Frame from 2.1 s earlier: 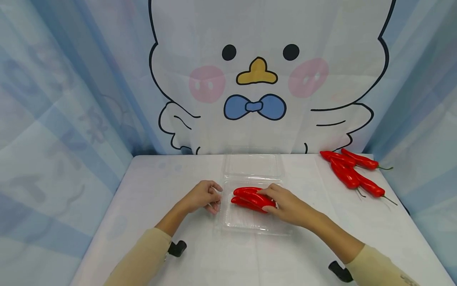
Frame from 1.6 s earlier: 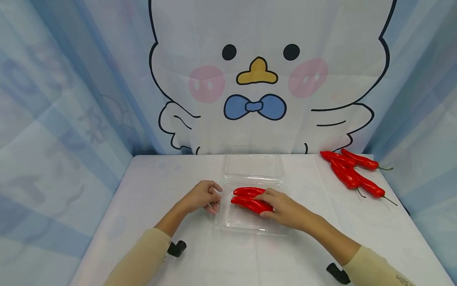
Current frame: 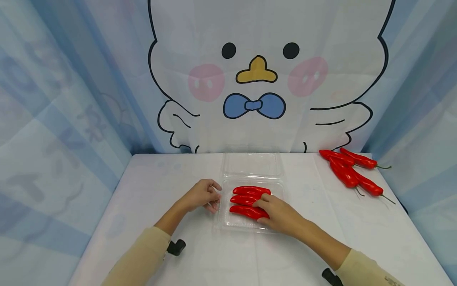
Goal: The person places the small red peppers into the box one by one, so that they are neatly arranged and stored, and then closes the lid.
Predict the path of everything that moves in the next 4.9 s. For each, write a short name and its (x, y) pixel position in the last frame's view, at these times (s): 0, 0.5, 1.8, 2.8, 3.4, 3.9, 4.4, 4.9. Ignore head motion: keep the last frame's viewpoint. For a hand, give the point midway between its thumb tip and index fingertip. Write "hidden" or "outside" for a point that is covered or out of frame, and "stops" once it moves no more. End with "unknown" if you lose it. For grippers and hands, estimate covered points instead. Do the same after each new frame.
right hand: (256, 215) (257, 215) (258, 214) (261, 217) (261, 216) (267, 210) (288, 192) (309, 179)

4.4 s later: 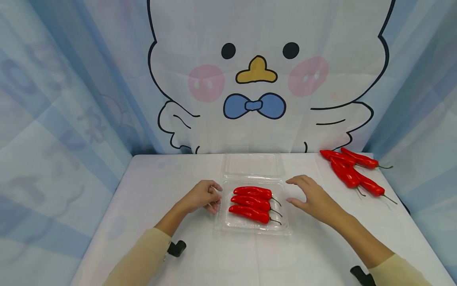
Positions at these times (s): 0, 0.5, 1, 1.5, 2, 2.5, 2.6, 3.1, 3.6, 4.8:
right hand: (288, 192) (310, 179) (331, 173) (346, 174) (345, 174) (345, 175) (345, 174) (344, 175) (342, 177) (338, 177)

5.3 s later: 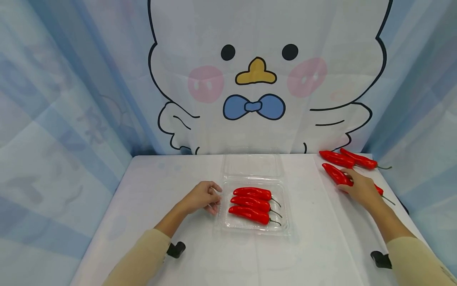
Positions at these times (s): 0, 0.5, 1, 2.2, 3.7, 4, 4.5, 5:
red pepper: (337, 176) (332, 174) (319, 174) (279, 186) (248, 215) (246, 218) (246, 221) (247, 222)
right hand: (340, 180) (334, 179) (321, 179) (284, 189) (252, 217) (250, 220) (248, 221) (255, 221)

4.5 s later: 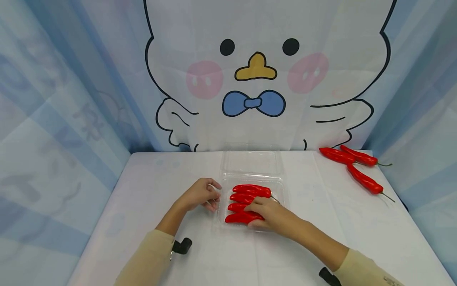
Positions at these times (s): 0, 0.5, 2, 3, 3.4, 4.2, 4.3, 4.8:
right hand: (248, 219) (254, 219) (257, 219) (258, 219) (261, 215) (279, 201) (283, 199) (302, 189)

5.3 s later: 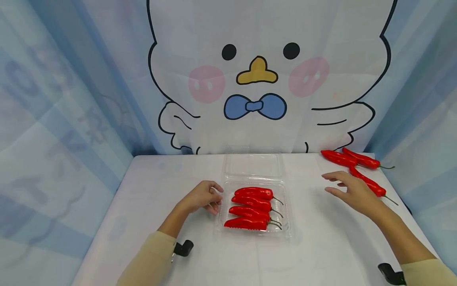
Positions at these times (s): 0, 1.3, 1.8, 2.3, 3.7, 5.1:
red pepper: (369, 184) (369, 184) (364, 183) (361, 183) (359, 185) (331, 175)

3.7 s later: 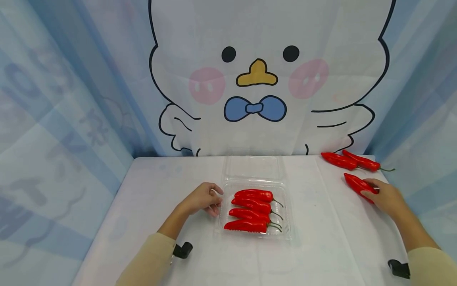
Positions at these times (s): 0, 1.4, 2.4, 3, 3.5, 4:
red pepper: (360, 187) (331, 177) (292, 177) (271, 181) (259, 183) (251, 188)
right hand: (365, 189) (334, 179) (295, 178) (276, 181) (265, 184) (257, 189)

